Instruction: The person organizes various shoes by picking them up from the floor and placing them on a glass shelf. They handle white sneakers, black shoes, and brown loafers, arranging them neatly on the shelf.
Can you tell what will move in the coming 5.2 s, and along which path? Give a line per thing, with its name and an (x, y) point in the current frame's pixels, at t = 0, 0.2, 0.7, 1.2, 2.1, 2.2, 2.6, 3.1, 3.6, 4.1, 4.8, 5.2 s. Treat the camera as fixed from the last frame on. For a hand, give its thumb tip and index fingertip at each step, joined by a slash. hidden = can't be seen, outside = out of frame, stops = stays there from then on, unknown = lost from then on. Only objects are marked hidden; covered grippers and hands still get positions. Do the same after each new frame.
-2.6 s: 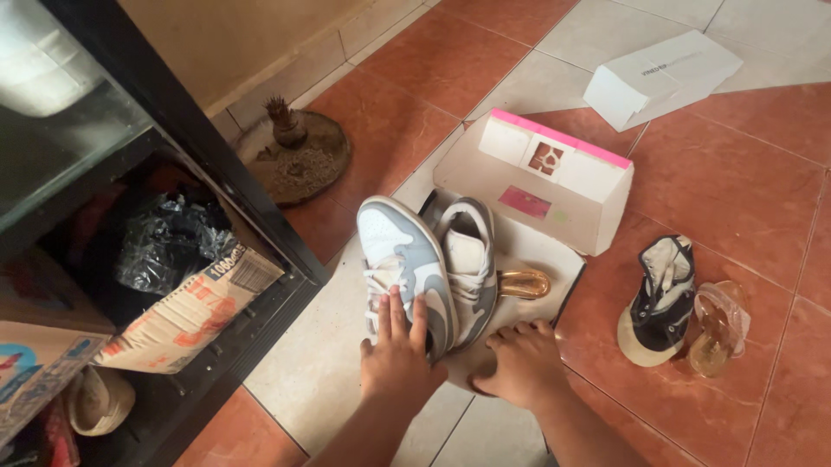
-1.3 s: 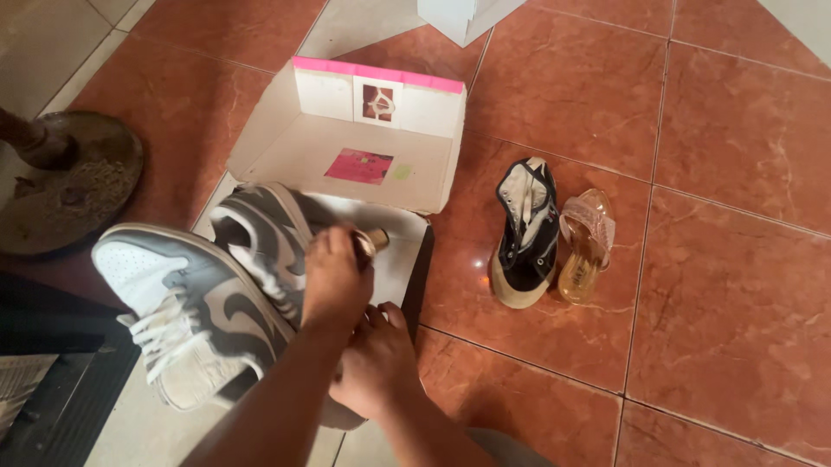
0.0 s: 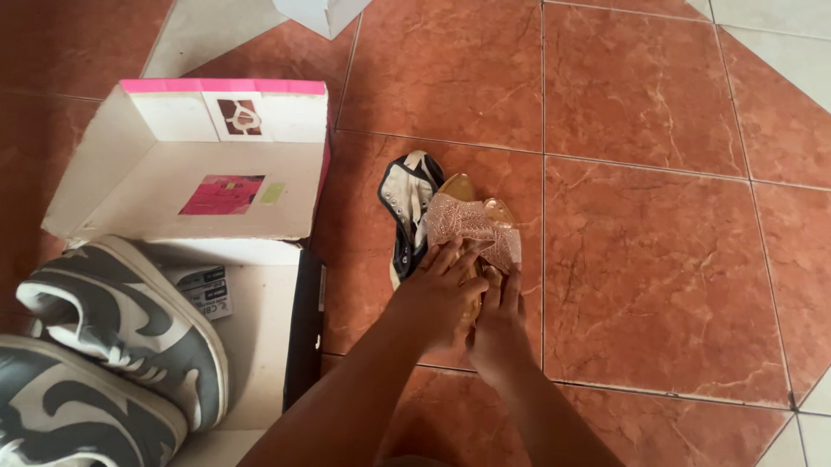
gold sandal with pink strap: (457, 239) (456, 241) (454, 241) (454, 240) (453, 242) (455, 241) (457, 242) (446, 251) (444, 271) stops
grey and white Nike sneaker: (81, 409) (81, 409) (81, 409) (81, 409) (81, 409) (81, 409) (81, 409) (81, 409) (50, 409) (58, 403) (359, 303) (306, 340)
left hand: (457, 318)/(478, 284) (478, 313)/(483, 265) (469, 309)/(479, 263) (465, 318)/(479, 264) (473, 304)/(477, 267) (475, 304)/(478, 267) (477, 303)/(480, 265) (468, 331)/(470, 281) (59, 443)/outside outside (323, 302)/(329, 290) (275, 332)/(249, 304)
right hand: (467, 325)/(481, 269) (454, 336)/(469, 271) (471, 336)/(465, 287) (464, 336)/(462, 285) (453, 339)/(464, 281) (453, 339)/(463, 284) (455, 335)/(467, 276) (445, 339)/(456, 283) (456, 333)/(449, 297) (458, 335)/(457, 305) (465, 337)/(456, 287) (457, 334)/(452, 288)

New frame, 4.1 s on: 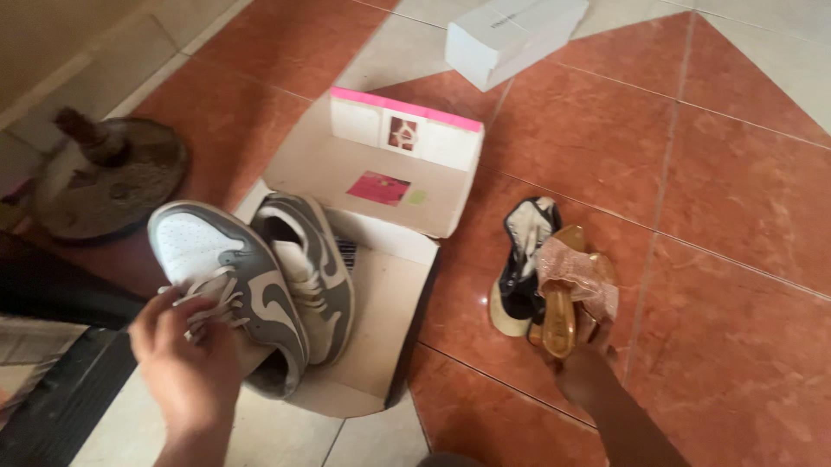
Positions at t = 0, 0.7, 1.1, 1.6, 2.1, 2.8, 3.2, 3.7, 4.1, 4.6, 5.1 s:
grey and white Nike sneaker: (229, 296) (514, 282) (482, 290) stops
grey and white Nike sneaker: (312, 272) (312, 272) (312, 272) (302, 270) (323, 213) (527, 258) (503, 252) stops
left hand: (216, 323)/(210, 306) (478, 274)/(488, 264) (431, 286)/(422, 256) (337, 288)/(271, 251) (362, 252)/(334, 249) (546, 288)/(532, 246) (516, 279)/(509, 219) unknown
right hand: (547, 359)/(551, 332) (556, 362)/(558, 313) (547, 356)/(554, 313) (552, 359)/(580, 306) (551, 359)/(570, 309) (550, 367)/(542, 322) (559, 356)/(559, 316) (418, 263)/(429, 221) unknown

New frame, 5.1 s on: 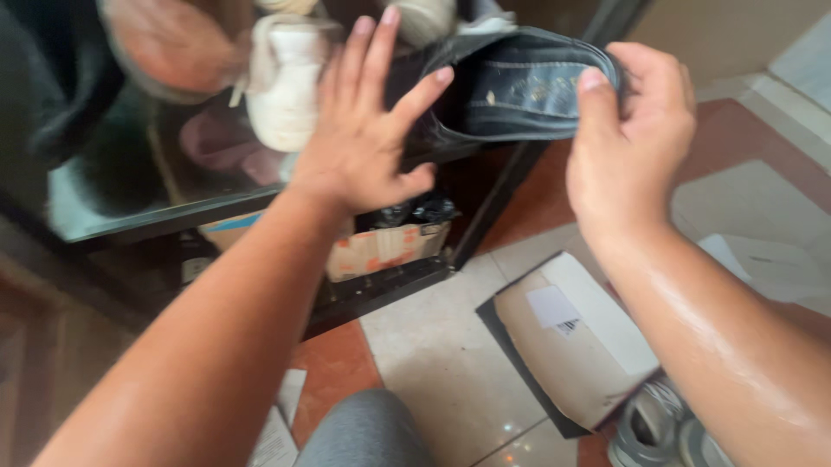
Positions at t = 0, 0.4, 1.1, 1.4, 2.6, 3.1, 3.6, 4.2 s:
black leather loafer: (506, 88) (626, 296) (593, 350) (574, 344) (574, 344) (574, 344) (574, 344) hidden
white low-top sneaker: (487, 18) (487, 18) hidden hidden (496, 38) (561, 148) (711, 320) (661, 343)
left hand: (425, 174)/(422, 56) (414, 191)/(414, 77) (585, 347)/(591, 294) (614, 399)/(624, 347) (485, 118)/(475, 31) (570, 233)/(563, 111) (681, 384)/(711, 295) (621, 387)/(649, 340)
right hand: (591, 77)/(610, 53) (789, 316)/(783, 298) (639, 391)/(645, 394) (645, 408)/(646, 402) (490, 53)/(509, 18) (596, 194)/(615, 148) (711, 366)/(735, 339) (651, 390)/(672, 374)

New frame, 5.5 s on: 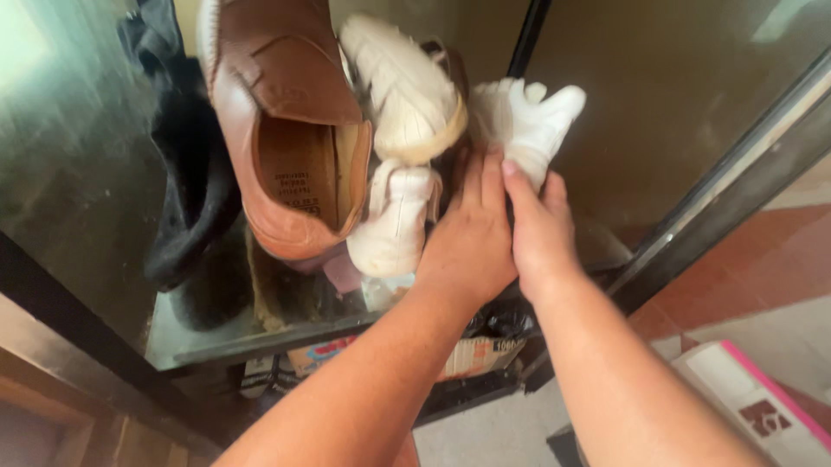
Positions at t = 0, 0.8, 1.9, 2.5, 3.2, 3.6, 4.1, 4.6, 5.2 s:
white chunky sneaker with beige sole: (526, 127) (519, 140) (526, 131) (503, 144) (541, 154) (532, 158) (564, 232) (588, 291) outside
left hand: (513, 220)/(490, 150) (498, 222)/(489, 157) (507, 251)/(493, 178) (493, 262)/(495, 195) (522, 254)/(502, 176) (523, 247)/(509, 183) (546, 312)/(530, 213) (549, 298)/(547, 197) outside/(705, 442)
right hand: (513, 170)/(520, 169) (507, 178)/(539, 173) (510, 194)/(552, 177) (505, 207)/(533, 188) (518, 195)/(559, 187) (523, 195)/(562, 186) (554, 261)/(590, 235) (583, 335)/(624, 302) outside

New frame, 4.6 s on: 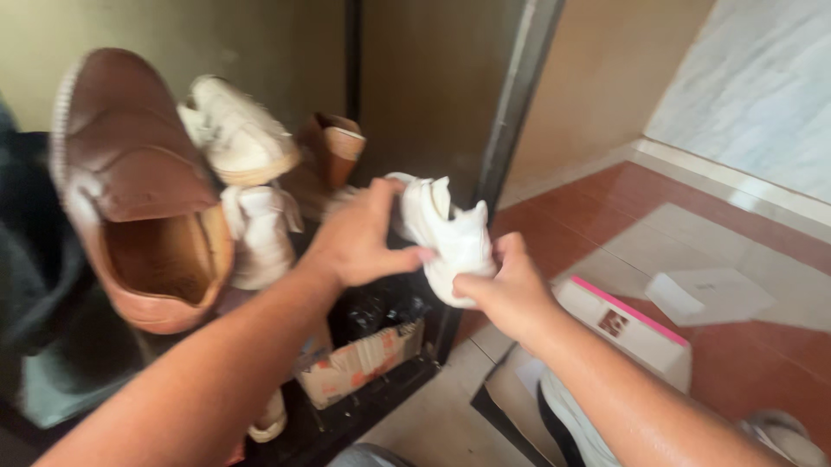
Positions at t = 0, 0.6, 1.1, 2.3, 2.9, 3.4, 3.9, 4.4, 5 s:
white chunky sneaker with beige sole: (444, 237) (634, 357) (665, 350) (682, 388) (680, 406) (659, 417) (700, 419) stops
brown block-heel sandal: (330, 153) (330, 153) (330, 153) (330, 153) (330, 153) (330, 153) (330, 153) (330, 153) (351, 148)
left hand: (426, 261)/(398, 189) (581, 374)/(570, 329) (626, 373)/(594, 330) (721, 379)/(684, 354) (707, 391)/(711, 357) (704, 404)/(703, 363) (664, 353)/(673, 332) (490, 222)/(486, 206) (386, 172)/(359, 151)
right hand: (461, 281)/(481, 250) (729, 402)/(701, 376) (728, 382)/(709, 361) (695, 381)/(695, 363) (696, 400)/(687, 382) (692, 392)/(684, 369) (690, 344)/(692, 330) (609, 283)/(620, 269) (421, 211)/(429, 195)

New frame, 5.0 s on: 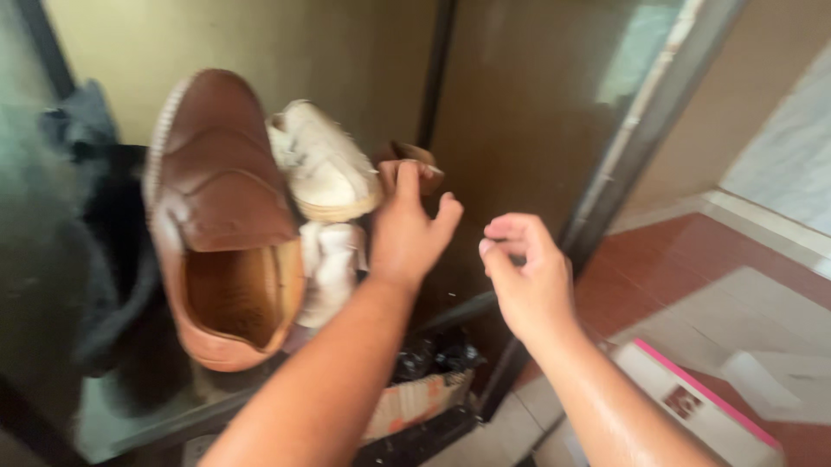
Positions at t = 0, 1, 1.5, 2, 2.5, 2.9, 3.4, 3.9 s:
brown block-heel sandal: (413, 166) (453, 170) (512, 224) (759, 307) (825, 399) (738, 430) outside outside
left hand: (453, 200)/(428, 176) (426, 185)/(421, 159) (512, 283)/(502, 197) (739, 371)/(817, 296) (821, 445)/outside (746, 423)/(754, 415) outside/(793, 413) (703, 382)/(704, 322)
right hand: (485, 243)/(494, 227) (436, 182)/(458, 160) (509, 250)/(561, 197) outside outside outside outside (784, 438)/(827, 368)

